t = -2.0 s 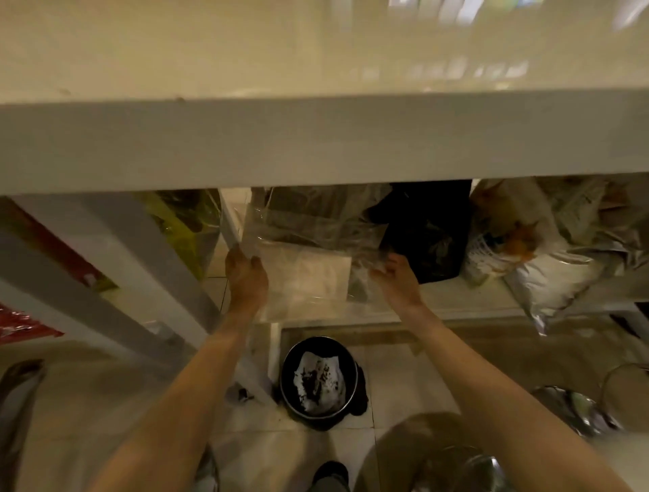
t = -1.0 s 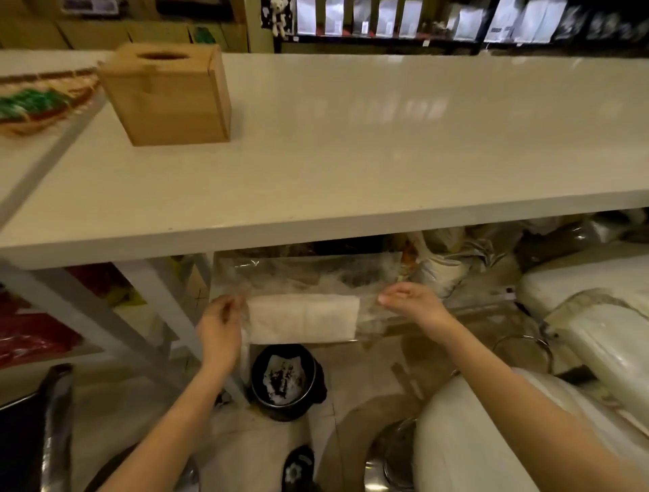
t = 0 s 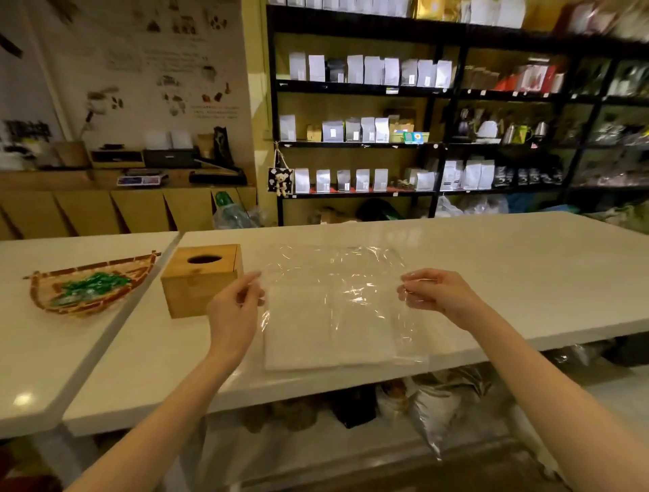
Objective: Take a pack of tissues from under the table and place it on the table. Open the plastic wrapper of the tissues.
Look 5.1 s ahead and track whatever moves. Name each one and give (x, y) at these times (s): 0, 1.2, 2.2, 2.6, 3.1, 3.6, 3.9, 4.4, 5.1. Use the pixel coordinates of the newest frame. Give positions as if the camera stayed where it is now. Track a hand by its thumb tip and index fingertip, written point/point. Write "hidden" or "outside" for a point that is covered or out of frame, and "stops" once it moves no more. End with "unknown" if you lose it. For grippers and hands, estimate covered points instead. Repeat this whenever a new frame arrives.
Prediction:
clear plastic wrapper: (335, 306) (318, 288) (314, 293) (318, 289) (324, 300) (324, 304) (324, 301) (323, 296) (320, 303)
stack of white tissues: (298, 327) (294, 321) (300, 326) (291, 320) (285, 329) stops
stack of white tissues: (362, 325) (341, 295) (339, 293) (339, 293) (344, 302) (342, 306) (343, 300) (342, 291) (339, 292)
left hand: (255, 280)/(257, 266) (298, 277)/(289, 283) (306, 280)/(308, 270) (311, 266)/(316, 263) (360, 265)/(368, 262) (356, 267)/(365, 267) (363, 262)/(370, 271) (350, 256)/(344, 274) (311, 273)/(316, 279)
right hand: (406, 287)/(401, 280) (344, 247)/(347, 242) (258, 261)/(264, 259) (327, 243)/(326, 245) (377, 269)/(377, 274) (377, 275)/(375, 274) (378, 270)/(375, 272) (378, 253)/(377, 255) (323, 296)/(318, 285)

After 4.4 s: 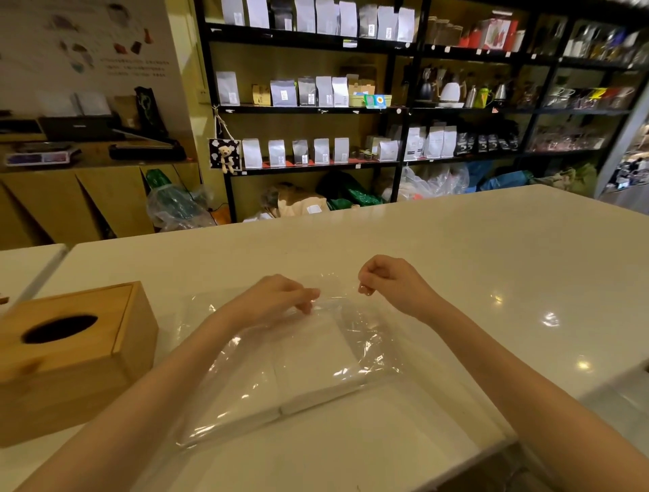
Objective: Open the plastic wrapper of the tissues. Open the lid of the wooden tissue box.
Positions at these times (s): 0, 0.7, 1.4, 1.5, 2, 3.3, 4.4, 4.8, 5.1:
clear plastic wrapper: (284, 355) (279, 374) (278, 414) (282, 432) (302, 453) (276, 339) stops
stack of white tissues: (238, 375) (236, 378) (241, 365) (241, 371) (240, 327) stops
stack of white tissues: (312, 351) (295, 302) stops
wooden tissue box lid with oval slot: (59, 331) (59, 331) (59, 331) (59, 331) (59, 331) (59, 331) (60, 313) (51, 281) (72, 268)
left hand: (321, 289)/(313, 314) (262, 324)/(270, 330) (278, 348)/(280, 342) (285, 367)/(284, 344) (290, 399)/(271, 343) (172, 284)/(181, 252) (50, 336)/(64, 299) (35, 280)/(46, 280) (35, 272)/(43, 266)
right hand: (362, 276)/(360, 281) (283, 363)/(276, 339) (345, 479)/(334, 472) outside (322, 397)/(306, 374) (205, 298)/(204, 260) (65, 327)/(92, 293) (74, 245)/(132, 289) (100, 261)/(104, 277)

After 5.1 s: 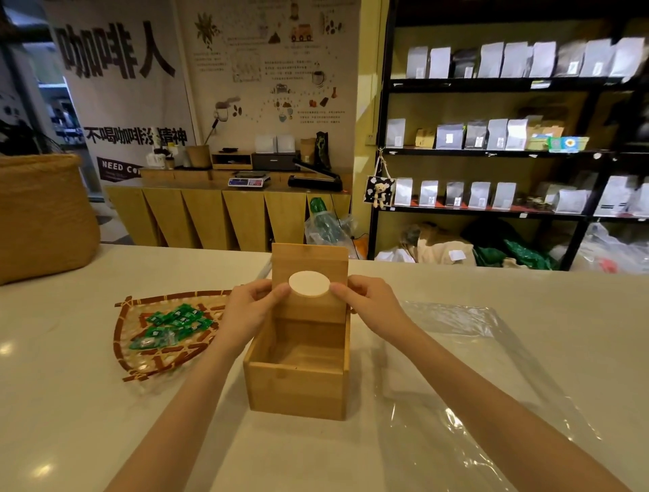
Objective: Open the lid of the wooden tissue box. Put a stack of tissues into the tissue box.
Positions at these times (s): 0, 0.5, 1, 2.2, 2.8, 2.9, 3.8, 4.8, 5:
clear plastic wrapper: (472, 396) (472, 396) (503, 431) (479, 409) (464, 405) (471, 409) (455, 393) (511, 407) (511, 407)
stack of white tissues: (416, 365) (416, 365) (418, 365) (438, 375) (443, 396) (449, 401) outside (593, 436) (509, 386)
stack of white tissues: (485, 367) (485, 367) (493, 373) (502, 362) stops
left hand: (290, 282)/(290, 277) (294, 261)/(269, 233) outside/(472, 466) (537, 400)/(524, 359) (408, 337)/(401, 338) (409, 339)/(403, 339) (450, 395)/(410, 343) (526, 389)/(549, 426) (524, 381)/(569, 455)
right hand: (329, 283)/(329, 297) (375, 295)/(382, 300) (414, 370)/(454, 340) (513, 447)/(484, 401) (446, 425)/(432, 379) (456, 429)/(440, 382) outside (645, 432)/(613, 421) (552, 384)/(524, 377)

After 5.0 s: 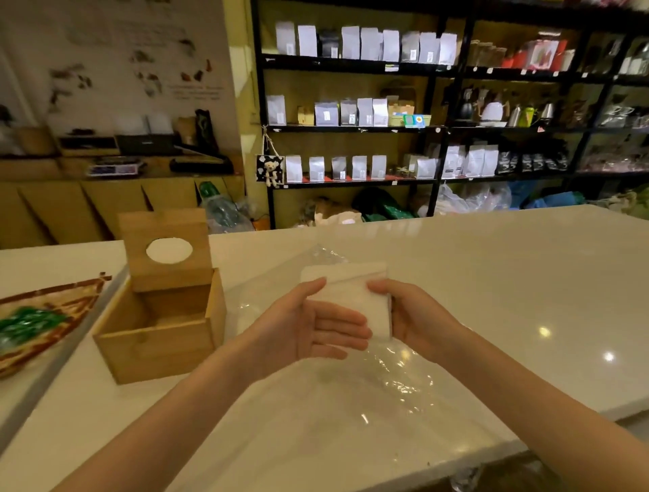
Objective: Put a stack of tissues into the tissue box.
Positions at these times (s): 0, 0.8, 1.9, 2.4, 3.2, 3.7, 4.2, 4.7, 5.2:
stack of white tissues: (345, 299) (227, 298) (166, 278) (160, 273) (168, 293) (171, 301) (175, 306) (182, 316) (180, 321)
left hand: (331, 283)/(367, 328) (211, 277)/(210, 278) (130, 259)/(151, 263) (118, 262)/(143, 265) (116, 276)/(126, 301) (135, 278)/(136, 295) (141, 281)/(127, 295) (151, 302)/(143, 307) (152, 303)/(126, 300)
right hand: (365, 287)/(351, 289) (260, 306)/(226, 285) (189, 282)/(164, 264) (197, 232)/(166, 256) (189, 272)/(189, 274) (187, 275)/(193, 276) (192, 282)/(200, 280) (193, 289)/(200, 290) (208, 289)/(207, 292)

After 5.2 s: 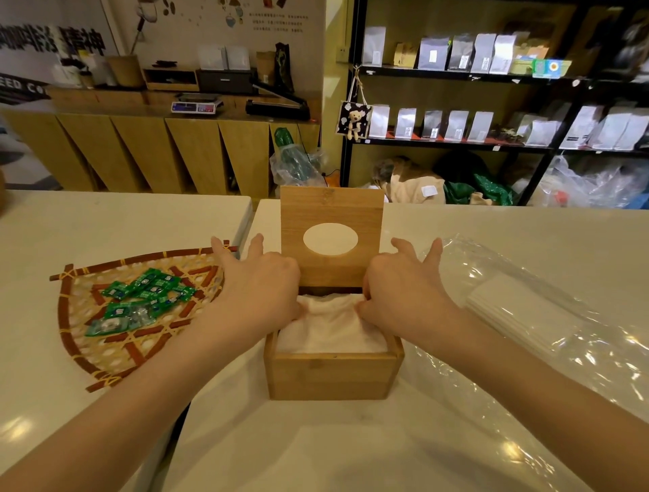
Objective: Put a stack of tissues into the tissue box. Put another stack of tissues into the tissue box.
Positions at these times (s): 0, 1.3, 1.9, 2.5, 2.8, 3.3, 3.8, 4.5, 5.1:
clear plastic wrapper: (522, 347) (522, 347) (522, 347) (522, 347) (522, 347) (548, 375) (544, 369) (485, 350) (483, 347)
stack of white tissues: (332, 327) (332, 327) (332, 325) (321, 317) (321, 317) (321, 317) (321, 317) (321, 317) hidden
stack of white tissues: (523, 312) (523, 312) (523, 312) (523, 312) (523, 312) (523, 312) (536, 323) (583, 352) outside
left hand: (300, 299)/(284, 300) (270, 328)/(274, 281) (282, 326)/(274, 303) outside/(605, 364) outside outside (558, 297)/(551, 277) (490, 303)/(500, 277) (529, 329)/(501, 285)
right hand: (369, 294)/(376, 302) (376, 328)/(373, 318) (386, 319)/(381, 320) (580, 352)/(557, 302) outside outside (601, 383)/(574, 327) (616, 403)/(583, 349) outside

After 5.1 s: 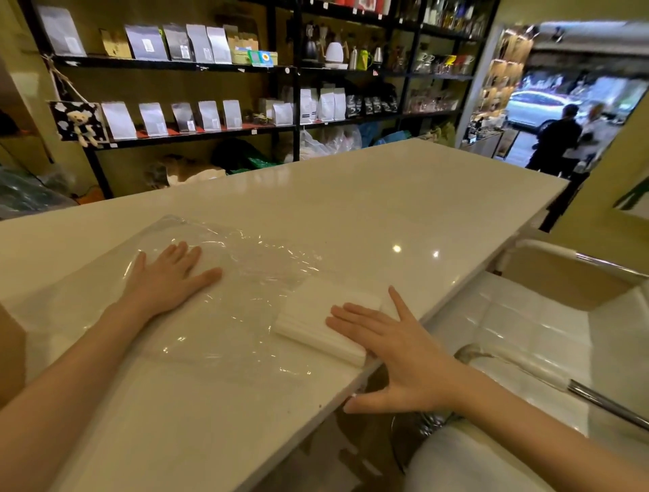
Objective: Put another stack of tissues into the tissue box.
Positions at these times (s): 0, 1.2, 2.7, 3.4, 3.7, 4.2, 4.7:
clear plastic wrapper: (177, 304) (202, 305) stops
stack of white tissues: (327, 320) (119, 226) outside outside outside outside outside
left hand: (216, 271)/(197, 244) outside/(143, 277) outside outside outside outside outside
right hand: (341, 397)/(322, 315) (149, 248)/(118, 225) outside outside outside outside outside

